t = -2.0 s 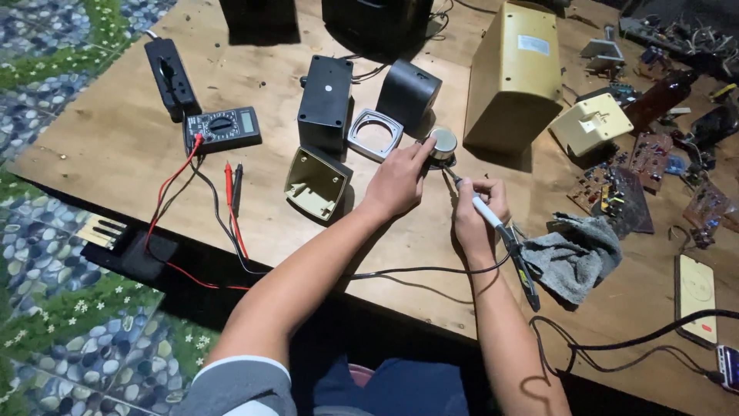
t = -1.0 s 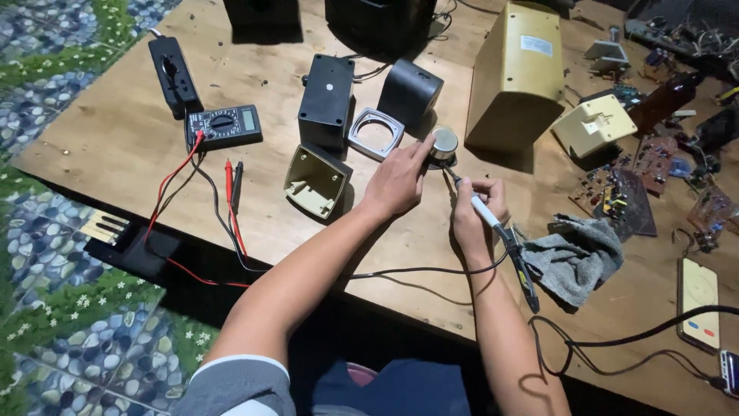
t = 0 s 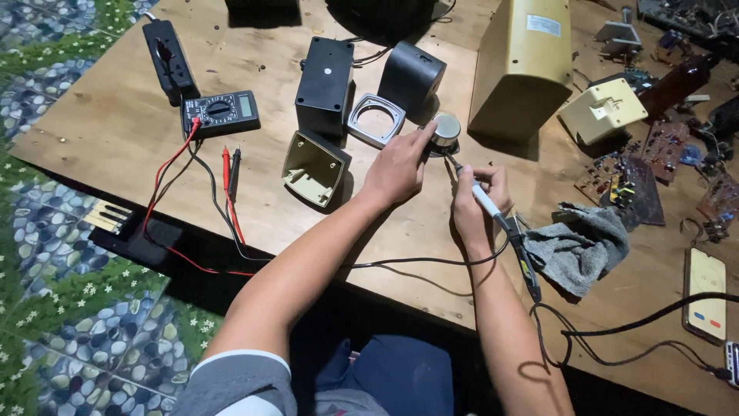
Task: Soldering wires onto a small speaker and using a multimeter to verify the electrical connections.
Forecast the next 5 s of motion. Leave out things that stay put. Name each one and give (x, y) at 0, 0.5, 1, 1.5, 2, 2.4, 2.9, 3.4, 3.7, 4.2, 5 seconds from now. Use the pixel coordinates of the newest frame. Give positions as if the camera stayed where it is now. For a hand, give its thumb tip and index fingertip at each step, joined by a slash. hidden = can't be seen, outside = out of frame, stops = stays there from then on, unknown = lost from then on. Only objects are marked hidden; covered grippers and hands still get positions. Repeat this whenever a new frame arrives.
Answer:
white and blue soldering iron: (478, 191) (479, 192) (470, 196) (431, 194) (273, 216) (102, 198) (134, 221) outside outside outside (80, 108)
red multimeter probe: (226, 169) (226, 169) (226, 169) (226, 169) (226, 169) (226, 169) (250, 183) (282, 208) (320, 213) (413, 173) (452, 219)
black multimeter probe: (236, 171) (236, 171) (236, 171) (236, 171) (236, 171) (236, 171) (259, 186) (286, 206) (312, 197) (422, 180) (459, 225)
open beige speaker shell: (315, 169) (315, 169) (315, 169) (315, 169) (315, 169) (315, 169) (315, 169) (319, 165) (322, 145) (333, 147) (333, 147)
left hand: (415, 158)/(434, 120) (416, 159)/(434, 121) (415, 160)/(430, 120) (421, 186)/(432, 208) (307, 251)/(304, 260) (131, 230)/(139, 244) (147, 242)/(155, 252) (18, 247)/(48, 249) outside outside (112, 126)/(104, 130)
right hand: (468, 169)/(469, 176) (469, 169)/(470, 176) (462, 176)/(465, 182) (416, 174)/(422, 165) (292, 202)/(288, 183) (234, 232)/(214, 202) (244, 217)/(241, 207) (276, 215)/(270, 211) (316, 215)/(292, 189) (416, 200)/(410, 182) (454, 242)/(450, 225)

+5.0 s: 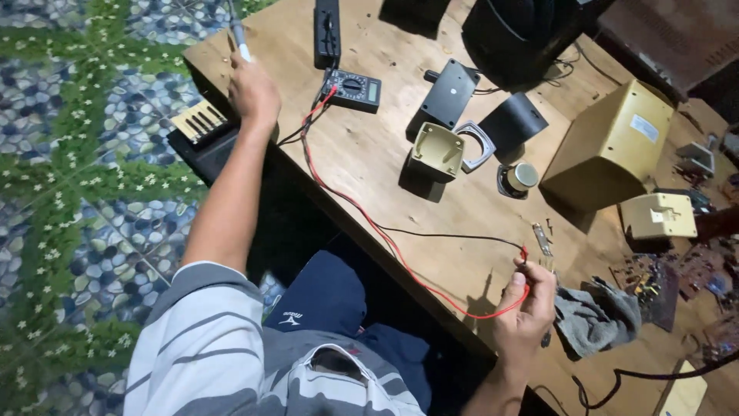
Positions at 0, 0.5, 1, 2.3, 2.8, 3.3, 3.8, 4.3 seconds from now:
white and blue soldering iron: (239, 37) (263, 72) (259, 87) stops
red multimeter probe: (524, 259) (513, 257) (513, 259) (496, 250) (498, 249) (502, 247) (525, 236) (515, 221)
black multimeter probe: (525, 266) (512, 265) (510, 267) (482, 248) (480, 241) (470, 236) (472, 200) (489, 194)
left hand: (254, 61)/(245, 61) (274, 84)/(258, 88) (391, 159)/(385, 164) (492, 241)/(486, 255) (501, 233)/(484, 244) (494, 225)/(478, 242) (494, 199)/(483, 211) (514, 190)/(501, 200)
right hand: (518, 277)/(519, 262) (503, 277)/(503, 261) (504, 274)/(507, 263) (478, 259)/(480, 250) (483, 256)/(483, 252) (479, 254)/(482, 250) (543, 232)/(527, 225) (505, 220)/(513, 216)

